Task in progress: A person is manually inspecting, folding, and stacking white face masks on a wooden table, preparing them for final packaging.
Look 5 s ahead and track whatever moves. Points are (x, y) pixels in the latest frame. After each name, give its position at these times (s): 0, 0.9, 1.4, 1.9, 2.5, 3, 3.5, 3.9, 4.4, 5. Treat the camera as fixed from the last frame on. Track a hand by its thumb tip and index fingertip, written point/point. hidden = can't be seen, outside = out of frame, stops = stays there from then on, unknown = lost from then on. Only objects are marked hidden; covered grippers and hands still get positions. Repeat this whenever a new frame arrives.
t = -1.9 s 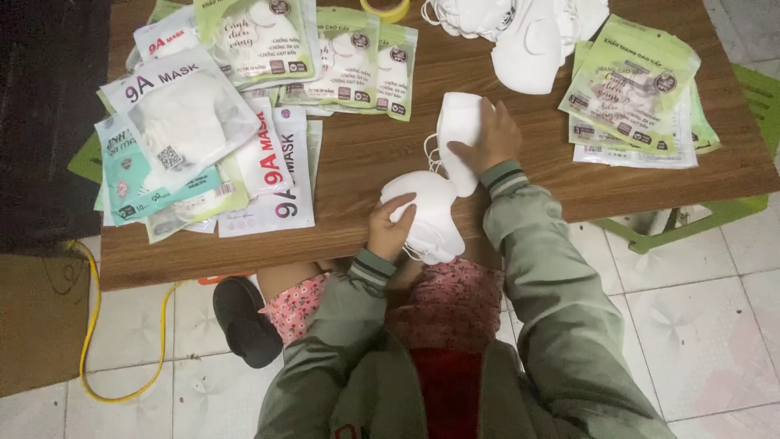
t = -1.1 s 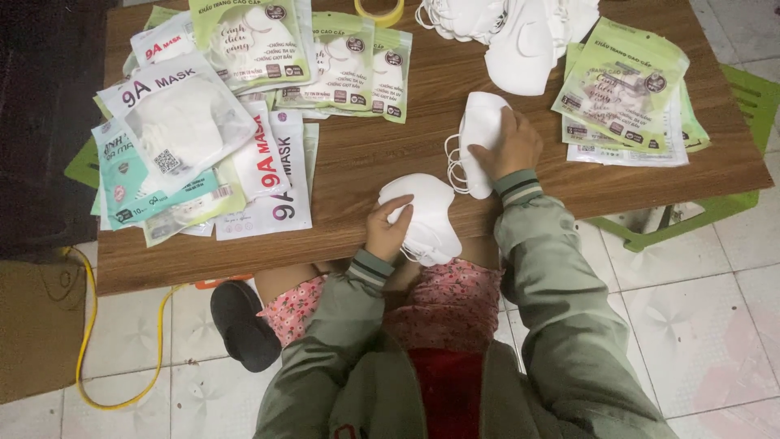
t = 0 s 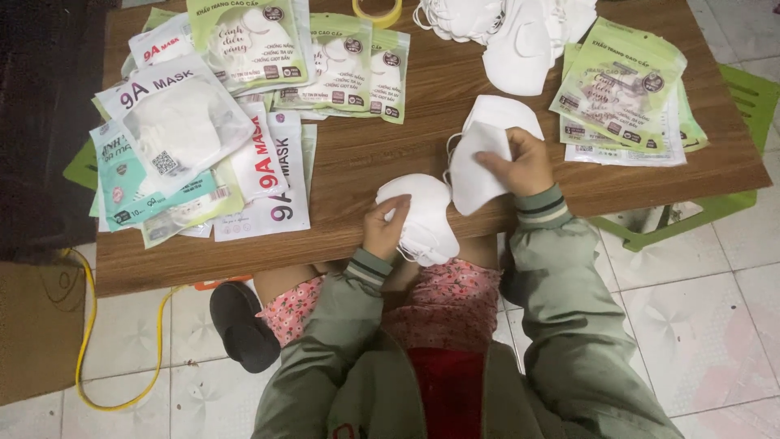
white folded face mask: (477, 168) (427, 237) (429, 235) (430, 236) (430, 234) hidden hidden hidden hidden hidden
white folded face mask: hidden (501, 137) (501, 137) (493, 141) (488, 149) (436, 226) (425, 236) stops
white folded face mask: hidden hidden hidden hidden hidden (499, 137) (499, 137) (499, 137) (489, 142) (478, 147)
right hand: (475, 153)/(490, 143) (414, 220)/(422, 201) (469, 144)/(474, 128) (486, 144)/(518, 107) (514, 126)/(518, 120) (441, 190)/(443, 186) (420, 198)/(422, 196) (463, 154)/(463, 149) (486, 147)/(524, 107) (499, 133)/(510, 105)

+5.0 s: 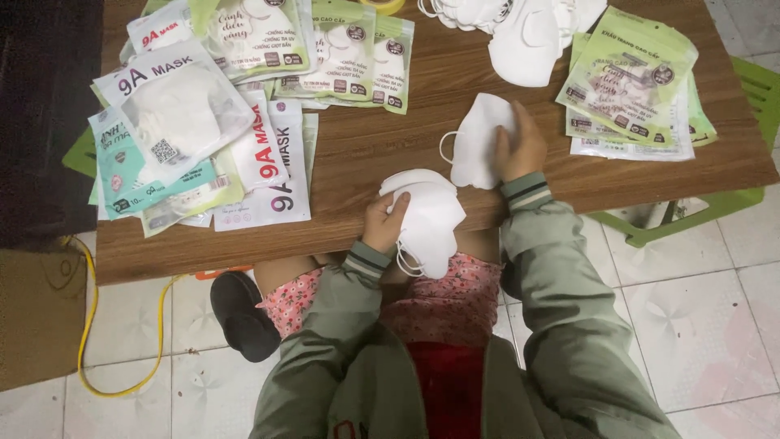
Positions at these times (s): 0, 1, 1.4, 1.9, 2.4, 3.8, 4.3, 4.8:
stack of white face masks: (424, 218) (421, 223) (425, 222) (425, 225) (428, 220) (442, 164) (433, 156) (433, 156)
white folded face mask: (481, 141) (428, 227) (436, 227) (436, 224) (438, 219) (447, 157) (392, 139) (371, 143)
left hand: (403, 192)/(409, 191) (408, 192)/(412, 193) (409, 198)/(411, 193) (404, 200)/(404, 195) (404, 194)/(407, 191) (423, 121)/(410, 123) (361, 107)/(359, 101) (317, 88)/(333, 113)
right hand: (502, 127)/(515, 98) (436, 195)/(431, 182) (463, 178)/(459, 170) (463, 178)/(460, 174) (464, 175)/(461, 171) (469, 171)/(469, 168) stops

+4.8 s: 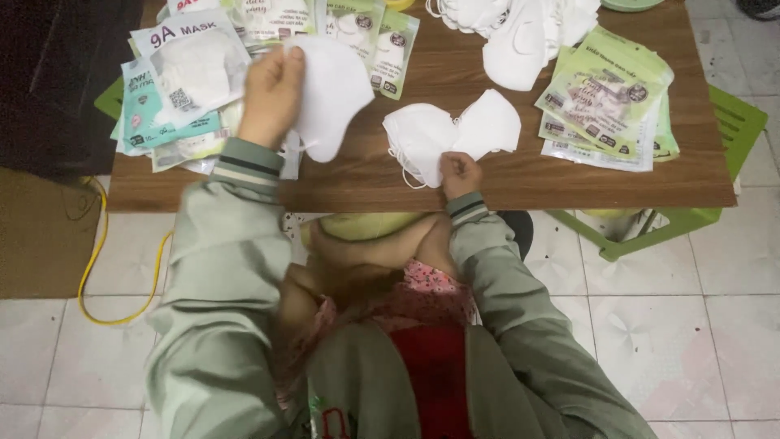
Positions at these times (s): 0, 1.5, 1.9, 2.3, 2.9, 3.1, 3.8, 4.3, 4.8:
white folded face mask: (329, 95) (338, 81) (339, 96) (346, 96) (369, 110) (374, 116) (356, 94) (353, 94) (367, 99)
white folded face mask: hidden (417, 131) (410, 132) (414, 131) (394, 128) (391, 134) (359, 94) (355, 95) hidden
white folded face mask: hidden hidden hidden hidden hidden hidden (411, 134) (415, 133) (392, 120)
left hand: (296, 48)/(309, 72) (315, 70)/(321, 67) (311, 81)/(320, 77) (324, 77)/(331, 71) (359, 83)/(371, 83) (368, 91)/(380, 90) (332, 73)/(338, 67) (332, 76)/(337, 68) (351, 78)/(361, 74)
right hand: (443, 156)/(441, 156) (433, 153)/(435, 152) (399, 135)/(425, 92) (434, 109)/(435, 107) (421, 106)/(423, 102) (418, 108)/(421, 103) (403, 146)/(428, 99) (420, 124)/(430, 110) (399, 108)/(424, 77)

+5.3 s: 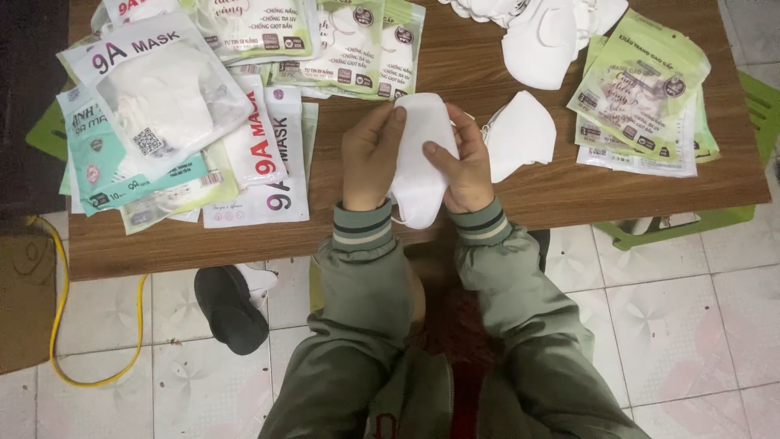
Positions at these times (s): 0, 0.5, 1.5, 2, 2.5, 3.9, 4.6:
white folded face mask: (414, 156) (410, 151) (371, 123) (348, 124) (382, 130) (367, 127) (383, 141)
white folded face mask: (422, 159) (412, 153) (371, 123) (348, 124) hidden hidden hidden
white folded face mask: hidden hidden (434, 133) (449, 126) (410, 139) (372, 129) hidden
white folded face mask: hidden hidden hidden hidden hidden (440, 139) (410, 152)
left hand: (398, 109)/(407, 102) (384, 111)/(368, 72) (336, 107)/(323, 87) (357, 104)/(340, 88) (371, 110)/(380, 104) (350, 106)/(355, 92) (369, 114)/(381, 115)
right hand: (424, 144)/(446, 107) (438, 134)/(451, 109) (430, 152)/(466, 95) (488, 108)/(491, 101) (449, 123)/(447, 115) (463, 112)/(464, 105) (432, 128)/(435, 121)

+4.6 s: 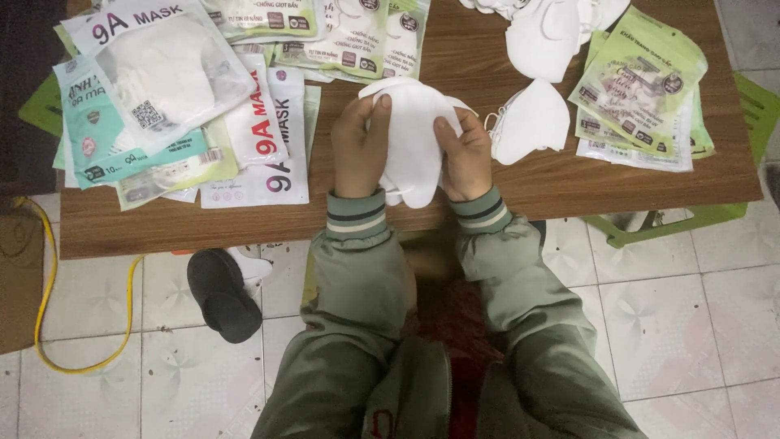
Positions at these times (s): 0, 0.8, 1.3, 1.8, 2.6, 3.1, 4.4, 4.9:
stack of white face masks: (435, 140) (435, 140) (435, 140) (435, 140) (435, 140) (436, 137) (504, 123) (515, 117)
white folded face mask: (390, 128) (375, 124) (372, 125) (368, 125) (379, 126) (383, 129) (384, 131) (392, 132)
white folded face mask: (417, 140) (380, 126) (377, 127) (372, 127) hidden hidden hidden hidden
white folded face mask: hidden (437, 134) (434, 134) (440, 127) (384, 129) (387, 131) (388, 134) (395, 134)
white folded face mask: hidden hidden hidden hidden hidden hidden (507, 121) (464, 135)
left hand: (378, 99)/(389, 102) (355, 93)/(366, 89) (349, 95)/(363, 93) (354, 95)/(366, 96) (363, 92)/(370, 88) (363, 94)/(374, 89) stops
right hand: (439, 117)/(442, 111) (432, 134)/(462, 89) (442, 126)/(456, 97) (469, 105)/(471, 99) (437, 118)/(443, 104) (432, 135)/(459, 95) (534, 117)/(546, 102) (491, 113)/(501, 109)

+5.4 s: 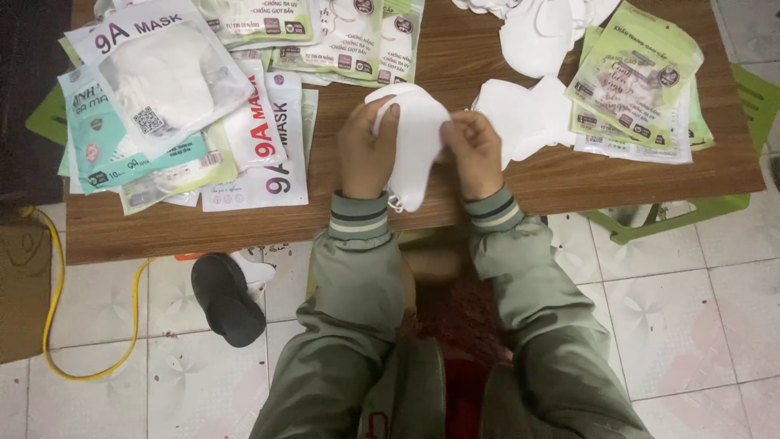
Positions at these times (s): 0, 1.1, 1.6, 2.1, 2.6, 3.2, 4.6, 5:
stack of white face masks: (511, 118) (502, 124) (498, 127) (474, 130) (431, 151) (443, 150) (430, 161) (433, 158)
left hand: (390, 103)/(396, 98) (372, 118)/(387, 104) (377, 117)/(389, 107) (379, 106)/(384, 102) (393, 111)/(402, 117) (403, 110)/(410, 116) (398, 110)/(402, 133) (399, 114)/(403, 135)
right hand: (443, 124)/(446, 116) (502, 128)/(546, 81) (515, 118)/(525, 105) (503, 110)/(513, 97) (474, 122)/(468, 105) (483, 123)/(480, 111) (425, 165)/(428, 154) (427, 168)/(431, 156)

